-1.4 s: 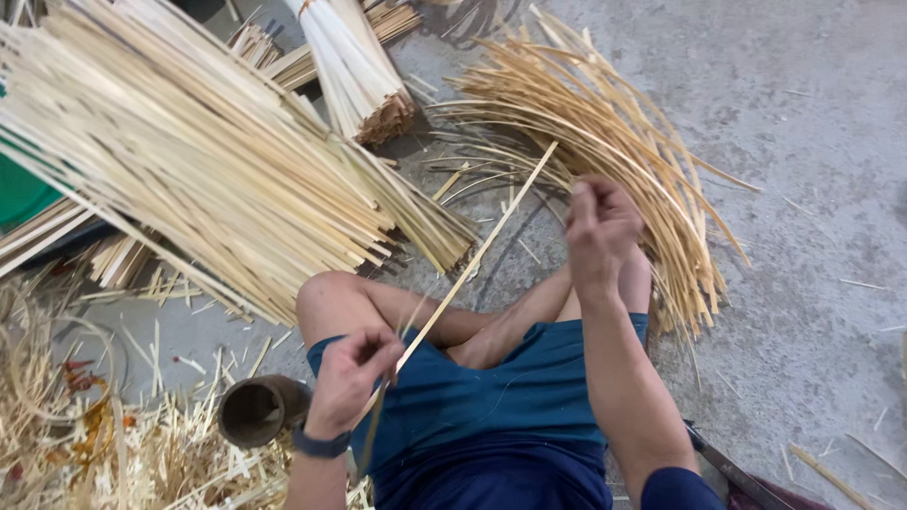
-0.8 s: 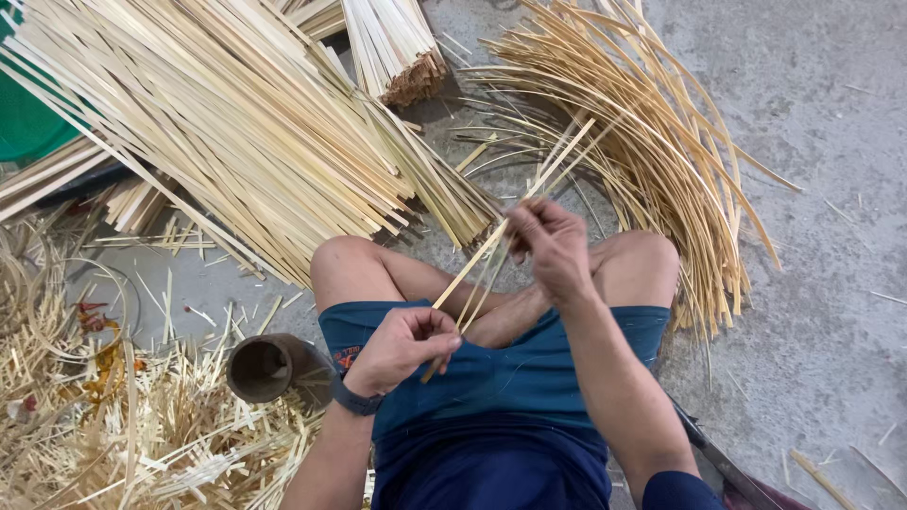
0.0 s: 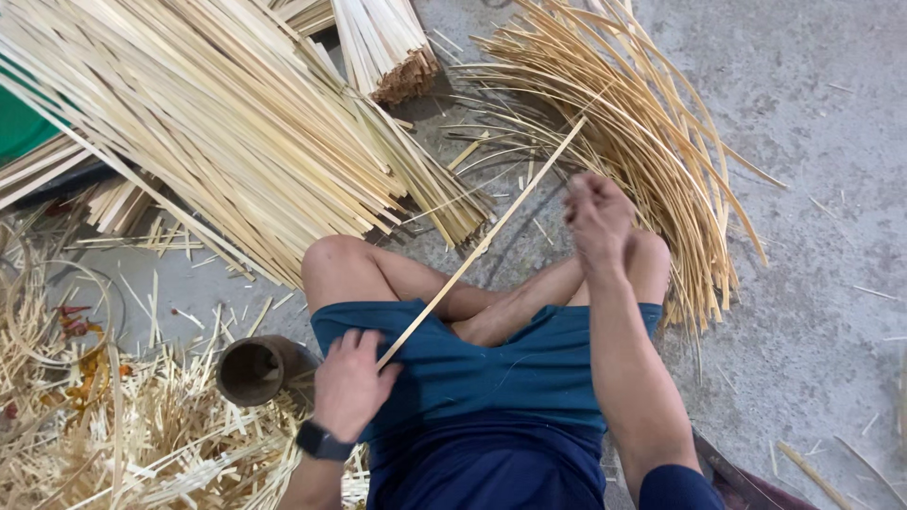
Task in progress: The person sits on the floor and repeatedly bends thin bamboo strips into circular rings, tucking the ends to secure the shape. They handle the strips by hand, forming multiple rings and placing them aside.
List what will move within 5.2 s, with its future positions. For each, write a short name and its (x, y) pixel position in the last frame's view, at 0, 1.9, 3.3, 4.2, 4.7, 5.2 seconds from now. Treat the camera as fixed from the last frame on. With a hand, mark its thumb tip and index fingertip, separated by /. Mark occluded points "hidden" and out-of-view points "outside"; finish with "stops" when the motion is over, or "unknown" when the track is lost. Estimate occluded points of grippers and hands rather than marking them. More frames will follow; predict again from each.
pale flat bamboo strip: (483, 244) (634, 370) (499, 391) (501, 379) (548, 233) (490, 210)
thin bamboo binding strip: (496, 184) hidden (516, 248) (619, 303) (512, 277) (558, 260)
left hand: (399, 362)/(387, 346) (294, 295)/(304, 304) (462, 277)/(473, 290) (491, 325)/(480, 338) (420, 204)/(443, 212) (435, 223)/(457, 228)
right hand: (576, 181)/(576, 175) (667, 206)/(667, 207) (542, 326)/(515, 324) (522, 342)/(514, 332) (588, 280)/(587, 278) (584, 273)/(587, 274)

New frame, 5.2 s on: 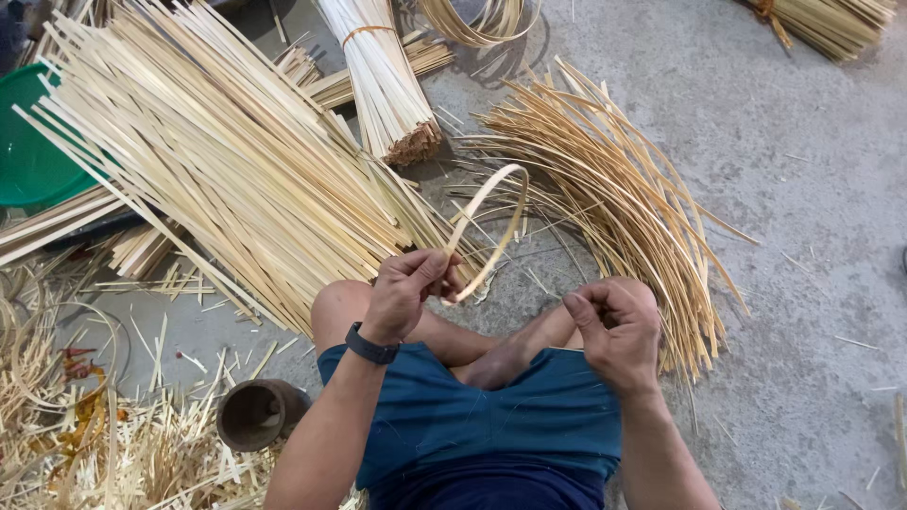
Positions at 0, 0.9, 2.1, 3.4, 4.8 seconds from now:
pale flat bamboo strip: (486, 234) (495, 248) (531, 279) (525, 273) (496, 242)
thin bamboo binding strip: (546, 290) (602, 347) (598, 342) hidden (467, 350)
left hand: (439, 256)/(457, 263) (472, 280)/(478, 282) (491, 304)/(499, 312) (488, 301)/(495, 297) (466, 289)/(475, 297)
right hand: (569, 301)/(573, 304) (496, 298)/(502, 277) (499, 272)/(501, 272) (479, 276)/(480, 269) (500, 319)/(494, 307)

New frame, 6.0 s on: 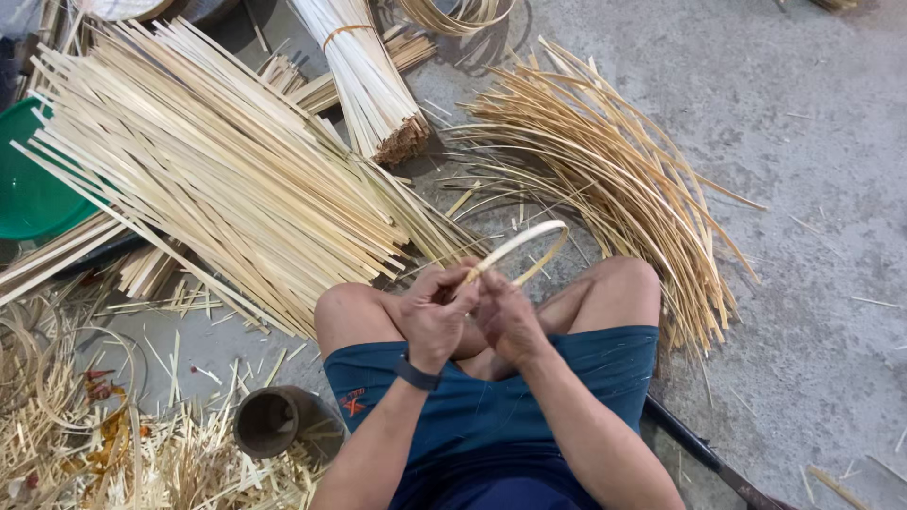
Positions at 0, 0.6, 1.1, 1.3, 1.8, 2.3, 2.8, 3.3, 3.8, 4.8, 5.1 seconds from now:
pale flat bamboo strip: (510, 259) (532, 348) (440, 343) (467, 360) (467, 352) (539, 265) (537, 280) (475, 213) (493, 279) (507, 398) (494, 374)
thin bamboo binding strip: hidden (597, 412) hidden hidden hidden (530, 365) (513, 339) (522, 445) (496, 409) (454, 351) (480, 302)
left hand: (476, 281)/(471, 271) (468, 300)/(469, 303) (463, 293)/(468, 296) (463, 286)/(465, 296) (470, 275)/(468, 289) (505, 281)/(507, 268) (506, 273)/(506, 265) (497, 291)/(502, 285) (451, 273)/(448, 267) (466, 281)/(479, 332) (452, 292)/(461, 320)
right hand: (495, 274)/(476, 265) (465, 297)/(471, 292) (476, 285)/(481, 282) (478, 293)/(479, 286) (498, 287)/(496, 273) (516, 291)/(514, 314) (513, 368)/(530, 388) (522, 362)/(524, 377) (566, 278)/(554, 268) (475, 333)/(483, 326) (502, 302)/(505, 290)

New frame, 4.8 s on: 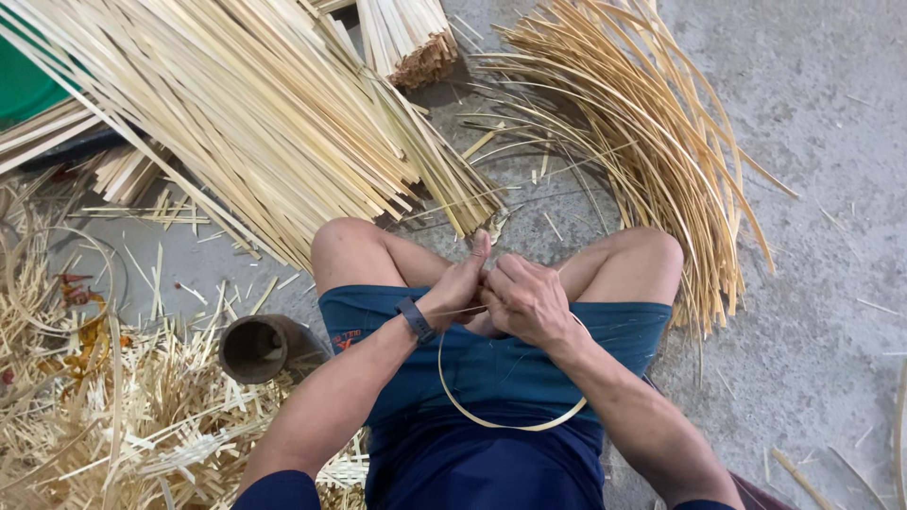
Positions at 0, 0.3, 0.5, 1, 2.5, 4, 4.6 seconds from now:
pale flat bamboo strip: (510, 361) (497, 333) (399, 278) hidden hidden hidden hidden
thin bamboo binding strip: (461, 310) (492, 260) (540, 259) (640, 258) (672, 268) (557, 309) (564, 308)
left hand: (478, 234)/(485, 290) (461, 244)/(468, 274) (292, 221)/(310, 220) (273, 246)/(285, 243) (316, 210)/(337, 179) (509, 243)/(500, 256) (532, 263)/(527, 280)
right hand: (484, 293)/(495, 287) (515, 262)/(520, 250) (567, 220)/(575, 235) (677, 187)/(658, 200) (674, 264)/(670, 250) (583, 287)/(545, 275) (565, 278)/(545, 271)

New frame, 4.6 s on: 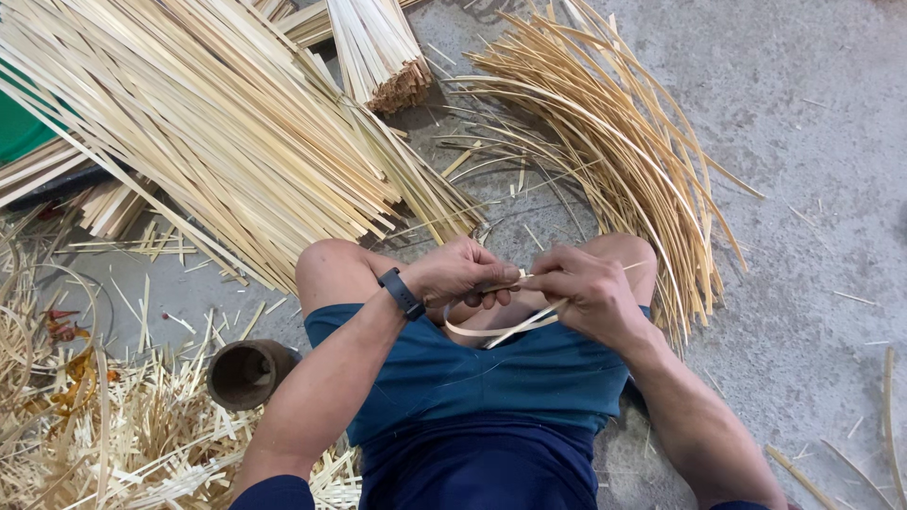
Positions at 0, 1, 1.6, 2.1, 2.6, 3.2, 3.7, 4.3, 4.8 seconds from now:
thin bamboo binding strip: (546, 315) (519, 254) (508, 258) (498, 269) hidden hidden hidden (520, 274) (423, 263)
flat bamboo strip with greyish side: (503, 317) (516, 238) (485, 209) (515, 232) (480, 241) (547, 272) (480, 234) (566, 298) (477, 240)
left hand: (514, 273)/(510, 290) (437, 220)/(453, 233) (458, 246)/(473, 248) (472, 261)/(483, 273) (489, 274)/(494, 268) (502, 295)/(510, 305) (476, 283)/(487, 268) (510, 320)/(517, 329) (482, 293)/(487, 283)
right hand: (545, 286)/(525, 279) (538, 269)/(540, 267) (526, 272)/(531, 273) (509, 272)/(516, 268) (530, 262)/(533, 251) (501, 273)/(513, 261) (500, 280)/(496, 267) (492, 249)/(486, 251) (493, 293)/(493, 274)

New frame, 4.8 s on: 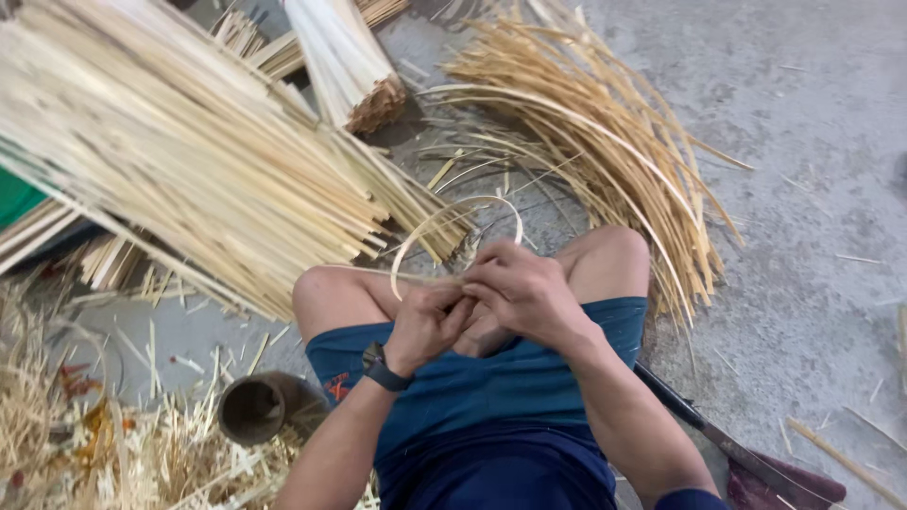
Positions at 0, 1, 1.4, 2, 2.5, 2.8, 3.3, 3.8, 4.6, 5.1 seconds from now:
thin bamboo binding strip: (404, 275) (417, 299) hidden hidden hidden hidden hidden (523, 350) hidden hidden
flat bamboo strip with greyish side: (456, 245) (452, 250) (524, 260) (523, 328) (439, 321) (448, 337) (500, 281) (543, 267) (472, 185) (497, 301)
left hand: (469, 297)/(473, 286) (454, 289)/(462, 280) (471, 271)/(468, 253) (456, 287)/(463, 286) (466, 285)/(470, 283) (462, 268)/(466, 279) (436, 242)/(433, 242) (494, 274)/(499, 256) (482, 282)/(488, 273) (445, 260)/(460, 255)
right hand: (476, 296)/(474, 277) (461, 303)/(454, 294) (493, 263)/(476, 258) (473, 281)/(469, 271) (482, 270)/(486, 265) (475, 274)/(480, 268) (565, 238)/(556, 242) (506, 280)/(509, 307) (532, 338)/(539, 350) (495, 279)/(500, 240)

